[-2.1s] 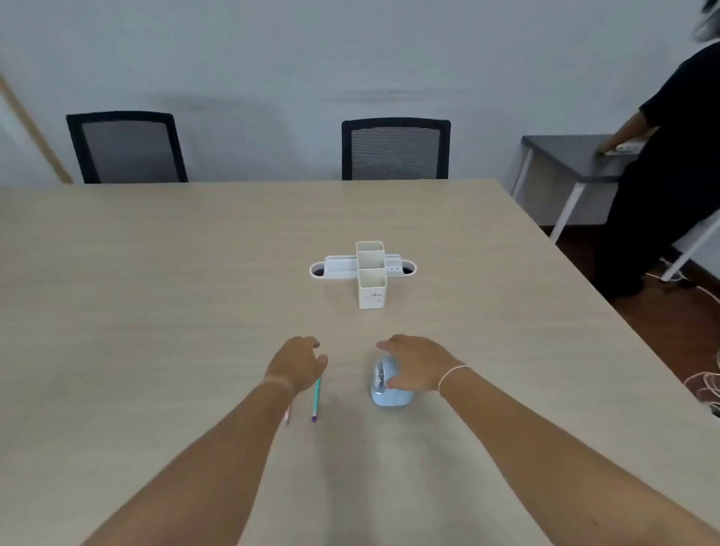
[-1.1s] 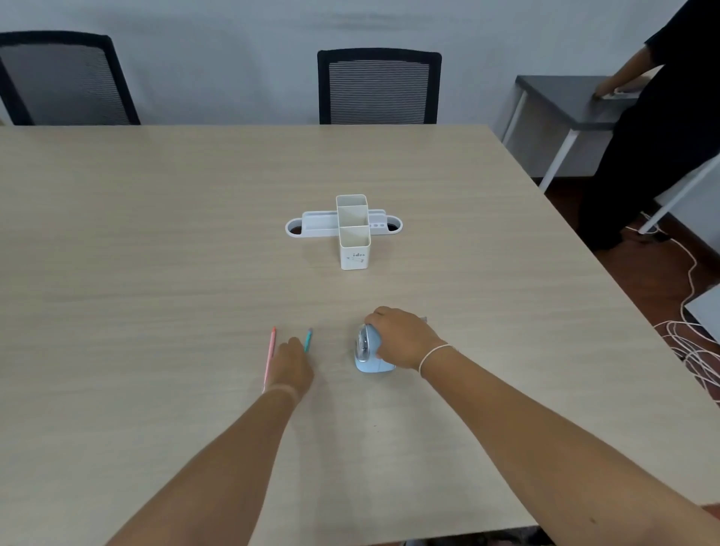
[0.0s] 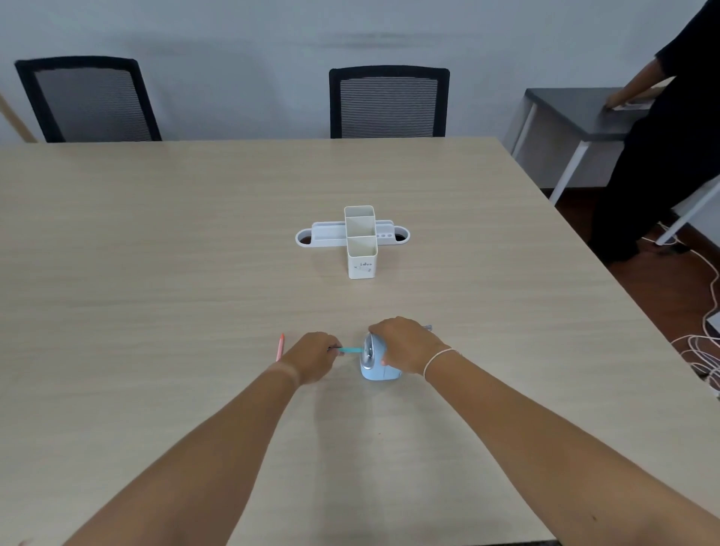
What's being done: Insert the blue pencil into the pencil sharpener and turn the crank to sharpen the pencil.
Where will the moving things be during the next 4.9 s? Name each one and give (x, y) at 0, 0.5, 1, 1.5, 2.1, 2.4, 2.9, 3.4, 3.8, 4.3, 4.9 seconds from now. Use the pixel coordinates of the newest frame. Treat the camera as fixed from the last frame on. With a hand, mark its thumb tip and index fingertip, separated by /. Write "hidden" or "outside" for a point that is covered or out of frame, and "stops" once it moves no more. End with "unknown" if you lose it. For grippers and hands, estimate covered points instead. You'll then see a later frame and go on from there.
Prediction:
light blue crank pencil sharpener: (378, 359) (378, 359) (378, 358) (392, 351) (399, 349) (398, 350) stops
left hand: (334, 344)/(340, 349) (346, 349)/(346, 366) (347, 349)/(352, 356) (396, 354)/(398, 310) (397, 371)/(388, 334) stops
right hand: (388, 351)/(381, 341) (387, 353)/(380, 340) (387, 353)/(381, 342) (428, 327)/(414, 314) (419, 320)/(413, 321) (421, 357)/(419, 365) (418, 326)/(414, 335) (425, 321)/(417, 326) (430, 368)/(422, 379) (423, 372)/(426, 387) (426, 376)/(426, 389)

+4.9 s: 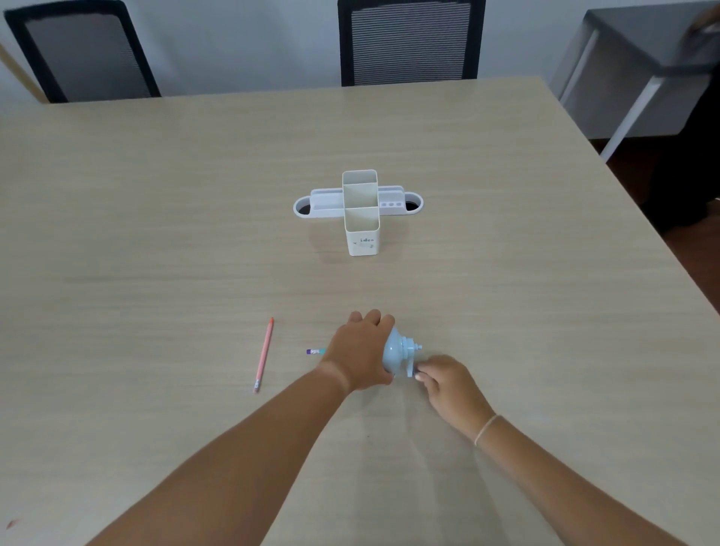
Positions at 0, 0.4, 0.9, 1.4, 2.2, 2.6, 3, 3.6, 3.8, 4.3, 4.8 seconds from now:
right hand: (425, 376)/(425, 389) (421, 324)/(413, 330) (423, 319)/(413, 322) (427, 354)/(416, 357) (427, 356)/(414, 358) (419, 362)/(414, 370) (421, 316)/(411, 318) (422, 317)/(411, 322) (420, 368)/(417, 385) (422, 356)/(418, 367) (420, 352)/(414, 369)

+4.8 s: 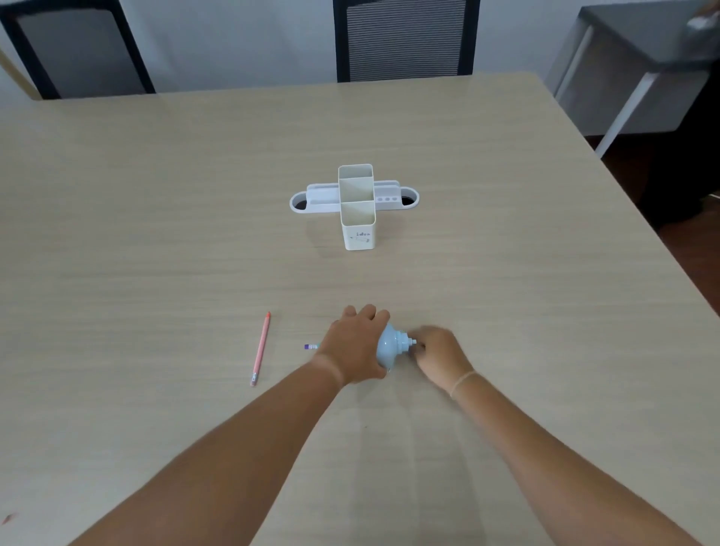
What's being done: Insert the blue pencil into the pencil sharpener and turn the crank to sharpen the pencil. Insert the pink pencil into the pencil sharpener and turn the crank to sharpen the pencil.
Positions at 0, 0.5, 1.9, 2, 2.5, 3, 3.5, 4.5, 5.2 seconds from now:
blue pencil: (314, 347) (314, 347) (314, 347) (314, 347) (314, 347) (314, 347) (320, 356) (273, 364) (277, 361)
light blue crank pencil sharpener: (388, 344) (388, 345) (388, 346) (388, 346) (387, 345) (369, 349) (355, 356) (352, 359) (349, 358)
left hand: (384, 369)/(380, 326) (385, 370)/(381, 326) (383, 369)/(380, 326) (382, 369)/(381, 326) (391, 374)/(382, 323) (356, 359)/(355, 296) (328, 341)/(333, 347) (273, 353)/(282, 348) (298, 368)/(301, 368)
right hand: (416, 343)/(410, 361) (415, 340)/(414, 353) (421, 375)/(413, 384) (422, 348)/(411, 350) (421, 319)/(409, 317) (390, 331)/(384, 305) (356, 357)/(356, 326) (351, 355)/(353, 334) (351, 361)/(354, 344)

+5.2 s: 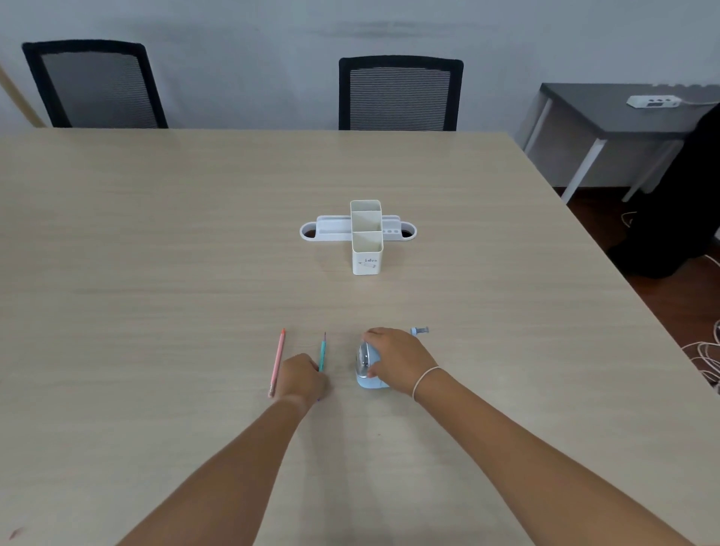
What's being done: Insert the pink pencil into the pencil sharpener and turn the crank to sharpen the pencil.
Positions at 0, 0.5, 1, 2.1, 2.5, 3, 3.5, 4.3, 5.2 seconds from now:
pink pencil: (278, 362) (280, 343) (296, 352) (341, 360) (351, 359) (344, 349) stops
light blue crank pencil sharpener: (370, 366) (370, 366) (370, 367) (370, 367) (369, 367) (374, 365) (395, 356) stops
left hand: (316, 379)/(320, 379) (283, 359)/(276, 355) (277, 361)/(282, 356) (327, 352)/(327, 361) (343, 352)/(345, 363) (343, 349)/(347, 325) (409, 384)/(395, 324) (392, 379)/(389, 342) (392, 381)/(388, 345)
right hand: (370, 370)/(373, 354) (369, 367)/(370, 354) (370, 367)/(370, 349) (368, 368)/(368, 343) (367, 366)/(365, 344) (366, 364)/(363, 326) (436, 334)/(423, 321) (430, 374)/(424, 384) (420, 364)/(416, 373)

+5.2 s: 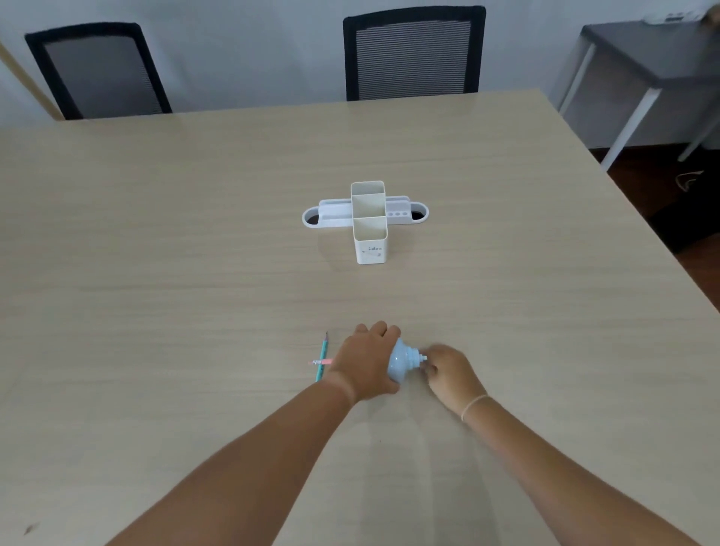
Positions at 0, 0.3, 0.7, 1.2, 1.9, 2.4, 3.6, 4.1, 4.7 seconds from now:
right hand: (426, 364)/(422, 373) (431, 337)/(421, 340) (429, 393)/(425, 401) (430, 397)/(421, 401) (431, 353)/(420, 353) (431, 394)/(423, 396) (431, 389)/(417, 392) (431, 375)/(421, 374) (431, 337)/(420, 336)

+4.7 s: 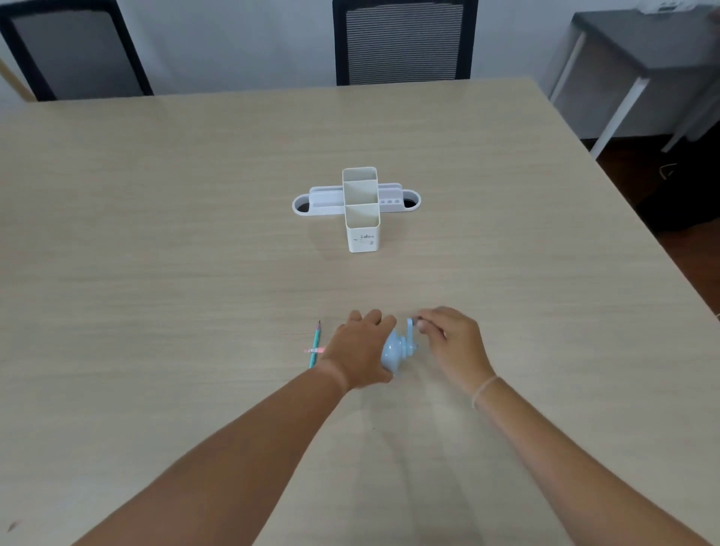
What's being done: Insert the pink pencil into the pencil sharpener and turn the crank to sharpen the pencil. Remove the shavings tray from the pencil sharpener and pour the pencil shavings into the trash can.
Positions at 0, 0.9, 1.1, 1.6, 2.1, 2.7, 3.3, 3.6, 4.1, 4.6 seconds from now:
pink pencil: (318, 350) (318, 350) (325, 350) (343, 351) (335, 353) (267, 344) (280, 343) (287, 348) (288, 351) (290, 354)
light blue crank pencil sharpener: (393, 350) (392, 351) (385, 349) (363, 361) (362, 360) (361, 362) (359, 361) (360, 361) (369, 360) (381, 355)
left hand: (388, 372)/(386, 332) (394, 381)/(395, 322) (400, 376)/(399, 299) (336, 349)/(325, 363) (332, 344)/(320, 358) (246, 342)/(251, 347) (271, 360)/(279, 361) (281, 370)/(287, 367) (315, 340)/(316, 328) (384, 373)/(383, 324)
right hand: (425, 324)/(413, 323) (429, 326)/(416, 324) (425, 328)/(414, 320) (358, 359)/(354, 327) (362, 358)/(355, 328) (363, 361)/(360, 342) (362, 359)/(354, 333) (362, 358)/(355, 333) (390, 371)/(391, 361) (405, 389)/(407, 353)

